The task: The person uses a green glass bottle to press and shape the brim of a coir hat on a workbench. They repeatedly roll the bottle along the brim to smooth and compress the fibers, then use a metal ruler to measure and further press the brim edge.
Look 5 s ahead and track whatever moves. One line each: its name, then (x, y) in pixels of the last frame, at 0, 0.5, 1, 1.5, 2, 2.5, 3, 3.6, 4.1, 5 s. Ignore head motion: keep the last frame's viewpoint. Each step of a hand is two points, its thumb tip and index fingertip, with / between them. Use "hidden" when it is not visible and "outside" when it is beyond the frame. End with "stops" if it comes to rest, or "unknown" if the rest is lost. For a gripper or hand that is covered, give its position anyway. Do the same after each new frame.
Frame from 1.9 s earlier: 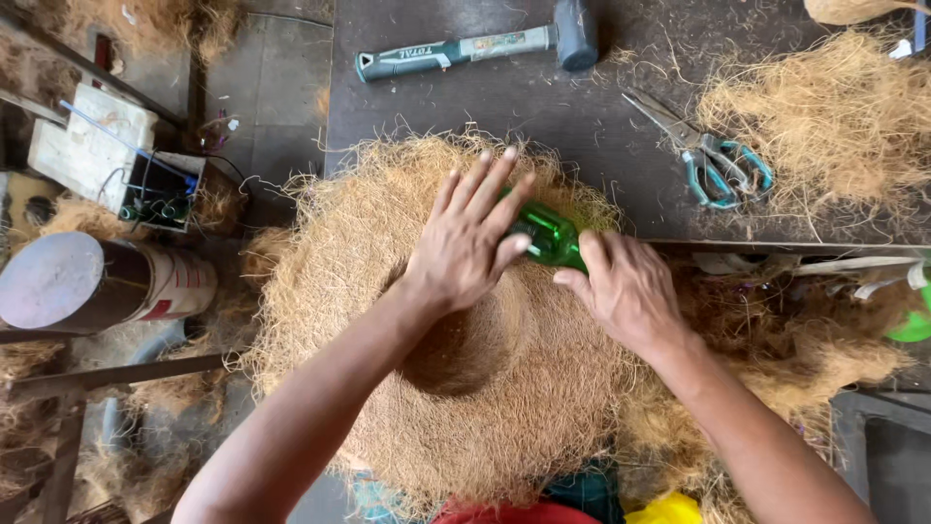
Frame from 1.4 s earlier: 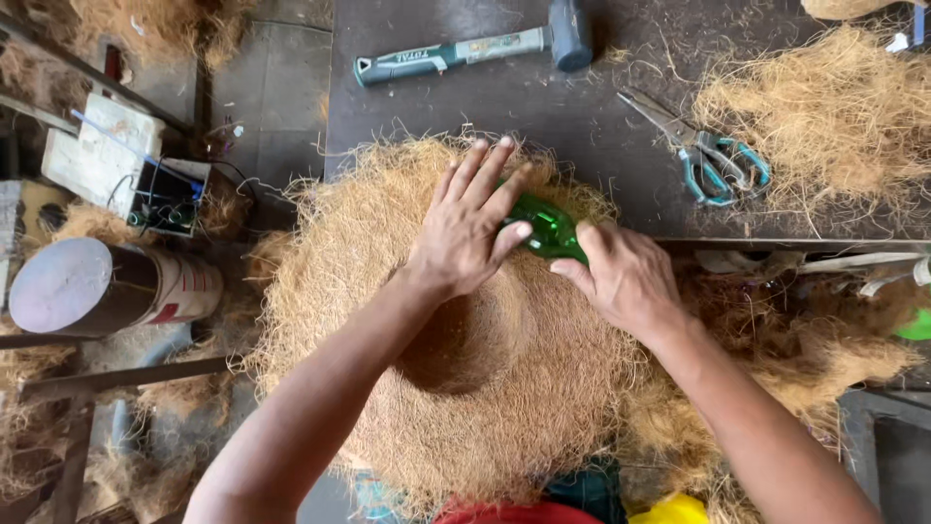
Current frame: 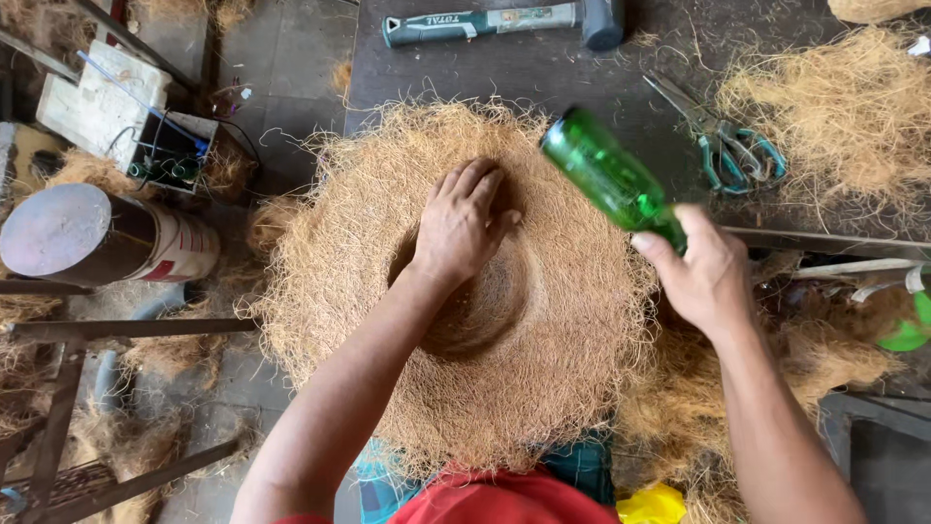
green glass bottle: (610, 176) (603, 209) (591, 201) (625, 170) (580, 175) (529, 187) (566, 166) (534, 186) (591, 146) (483, 222)
left hand: (516, 218)/(499, 177) (517, 211)/(501, 172) (517, 213)/(501, 170) (472, 189)/(498, 175) (468, 199)/(487, 170) (491, 196)/(492, 151) (563, 129)/(543, 112) (521, 199)/(504, 145) (564, 186)/(540, 100) (417, 257)/(418, 172)
right hand: (642, 239)/(658, 230) (638, 264)/(660, 236) (631, 253)/(649, 228) (668, 233)/(662, 235) (620, 233)/(630, 235) (573, 231)/(587, 225) (609, 184)/(614, 197) (561, 250)/(582, 218) (638, 191)/(640, 202) (531, 277)/(547, 255)

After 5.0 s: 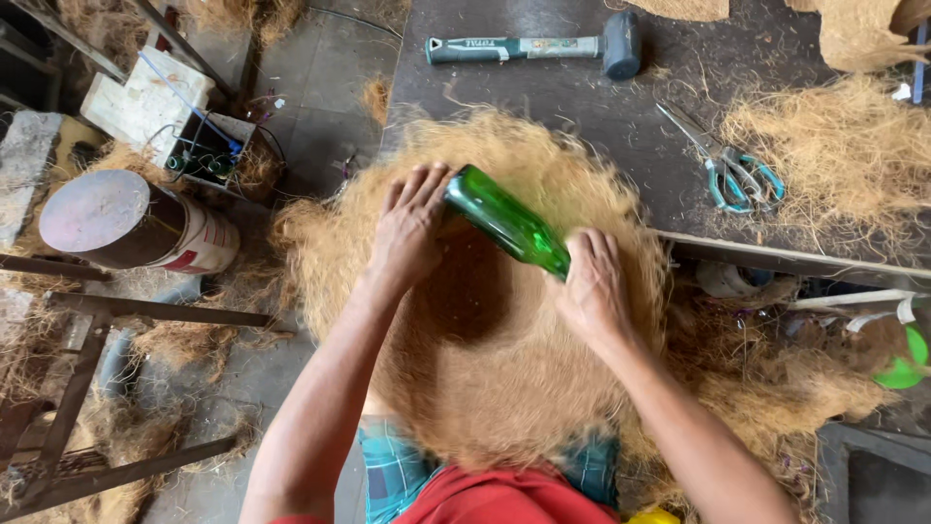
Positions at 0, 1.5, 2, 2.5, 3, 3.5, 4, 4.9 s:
green glass bottle: (508, 221) (523, 271) (630, 197) (596, 230) (622, 204) (626, 202) (616, 211) (535, 205)
left hand: (443, 251)/(452, 171) (444, 183)/(458, 176) (446, 186)/(458, 176) (593, 225)/(589, 174) (646, 161)/(639, 117) (648, 168)/(643, 117) (638, 189)/(632, 137) (453, 258)/(435, 181)
right hand: (549, 275)/(566, 254) (551, 271)/(565, 275) (680, 239)/(693, 211) (627, 260)/(629, 245) (640, 220)/(651, 226) (641, 223)/(652, 227) (619, 246)/(639, 238) (581, 244)/(593, 228)

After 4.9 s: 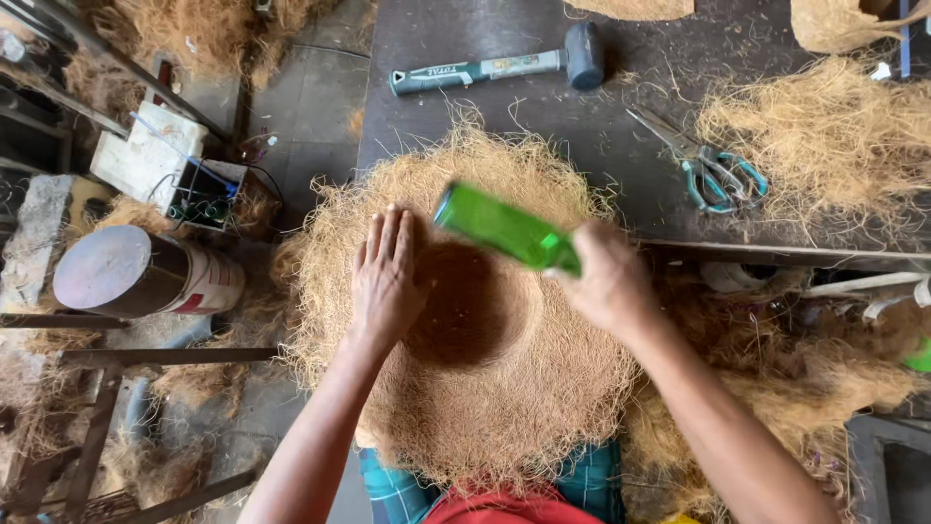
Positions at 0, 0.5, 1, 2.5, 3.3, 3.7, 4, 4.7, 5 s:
green glass bottle: (506, 230) (478, 297) (535, 272) (604, 227) (502, 228) (517, 178) (519, 169) (551, 193) (591, 204)
left hand: (433, 287)/(407, 215) (435, 264)/(451, 202) (422, 250)/(443, 198) (641, 181)/(627, 130) (479, 230)/(470, 183) (517, 116)/(501, 75) (518, 98)/(499, 67) (468, 259)/(462, 221) (505, 399)/(474, 377)
right hand: (556, 265)/(565, 249) (530, 343)/(540, 320) (563, 327)/(582, 293) (629, 236)/(633, 251) (529, 255)/(549, 237) (562, 159)/(571, 190) (568, 145)/(574, 192) (604, 205)/(615, 229) (631, 242)/(654, 264)

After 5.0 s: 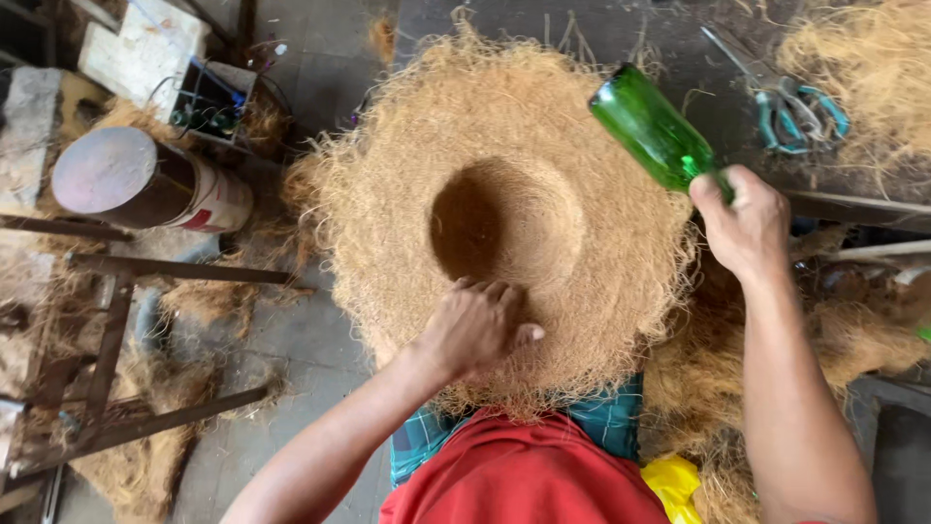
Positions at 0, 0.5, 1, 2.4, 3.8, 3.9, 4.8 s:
green glass bottle: (655, 132) (671, 132) (724, 62) (701, 55) (710, 62) stops
left hand: (547, 331)/(511, 309) (523, 338)/(501, 297) (494, 289)/(485, 240) (381, 131)/(363, 111) (417, 81)/(387, 38) (464, 86)/(447, 36) (531, 83)/(546, 46)
right hand: (699, 175)/(713, 204) (680, 186)/(710, 206) (733, 117)/(762, 134) (729, 131)/(746, 113) (651, 177)/(656, 161) (653, 162)/(663, 134) (620, 120)/(619, 99)

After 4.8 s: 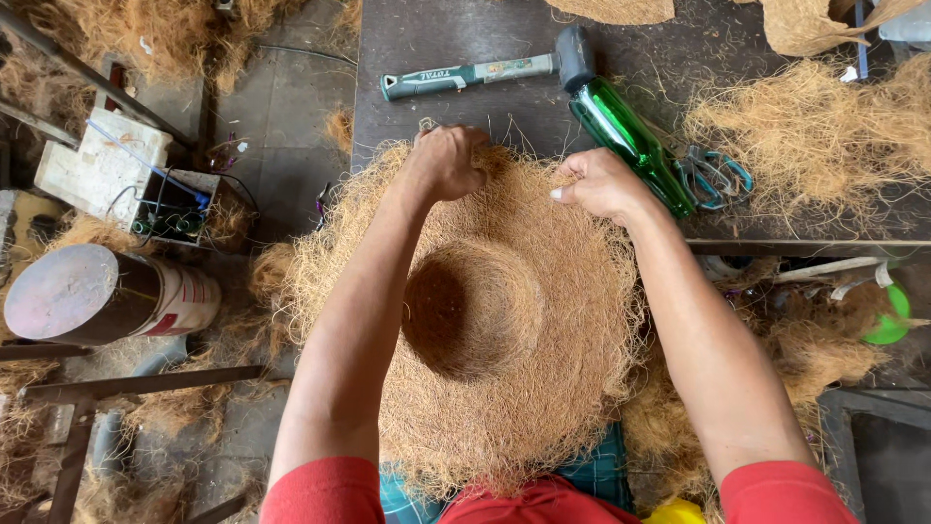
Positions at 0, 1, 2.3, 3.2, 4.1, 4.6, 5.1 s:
coir hat with frayed wide brim: (468, 311) (455, 315) (468, 313) (470, 311) (443, 319) (430, 313) (431, 289)
left hand: (478, 176)/(487, 142) (484, 181)/(489, 161) (484, 177)/(486, 155) (485, 174)/(487, 166) (499, 187)/(506, 159) (507, 187)/(507, 167) (529, 177)/(525, 170)
right hand: (561, 202)/(558, 182) (550, 195)/(558, 188) (551, 199)/(552, 182) (519, 183)/(514, 163) (523, 202)/(515, 180) (522, 200)/(518, 176) (579, 205)/(570, 174)

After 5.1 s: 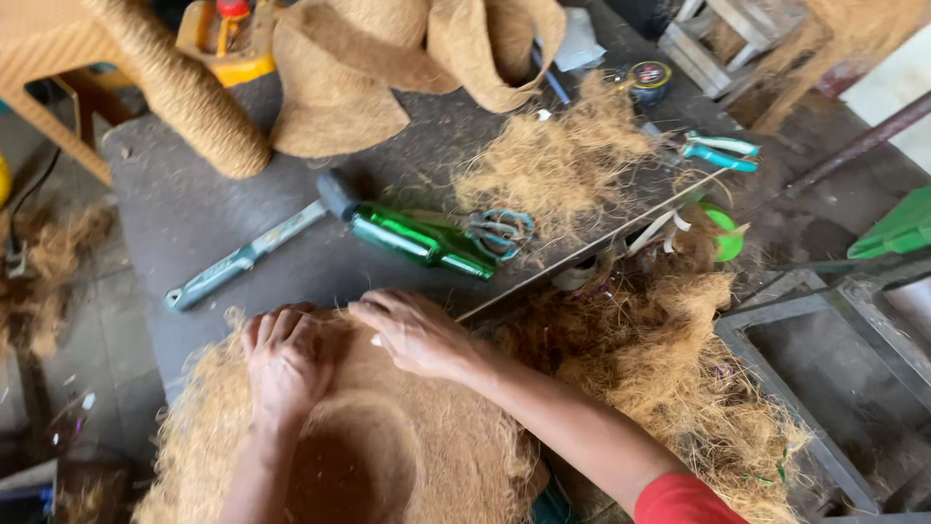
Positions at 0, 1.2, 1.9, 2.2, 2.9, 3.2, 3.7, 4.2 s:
coir hat with frayed wide brim: (342, 444) (323, 383) stops
metal ruler: hidden (604, 89) (606, 87) (610, 100) (662, 76) (670, 81) (588, 91) (506, 125)
left hand: (327, 333)/(321, 328) (589, 167)/(574, 149) (588, 167)/(576, 143) (587, 168)/(577, 140) (589, 158)/(577, 128) (581, 125)/(552, 114) (567, 191)/(565, 183) (440, 190)/(443, 199)
right hand: (380, 336)/(355, 316) (616, 135)/(625, 120) (610, 130)/(608, 127) (623, 133)/(640, 121) (667, 109)/(663, 102) (660, 104)/(670, 74) (589, 117)/(581, 133) (654, 112)/(645, 126)

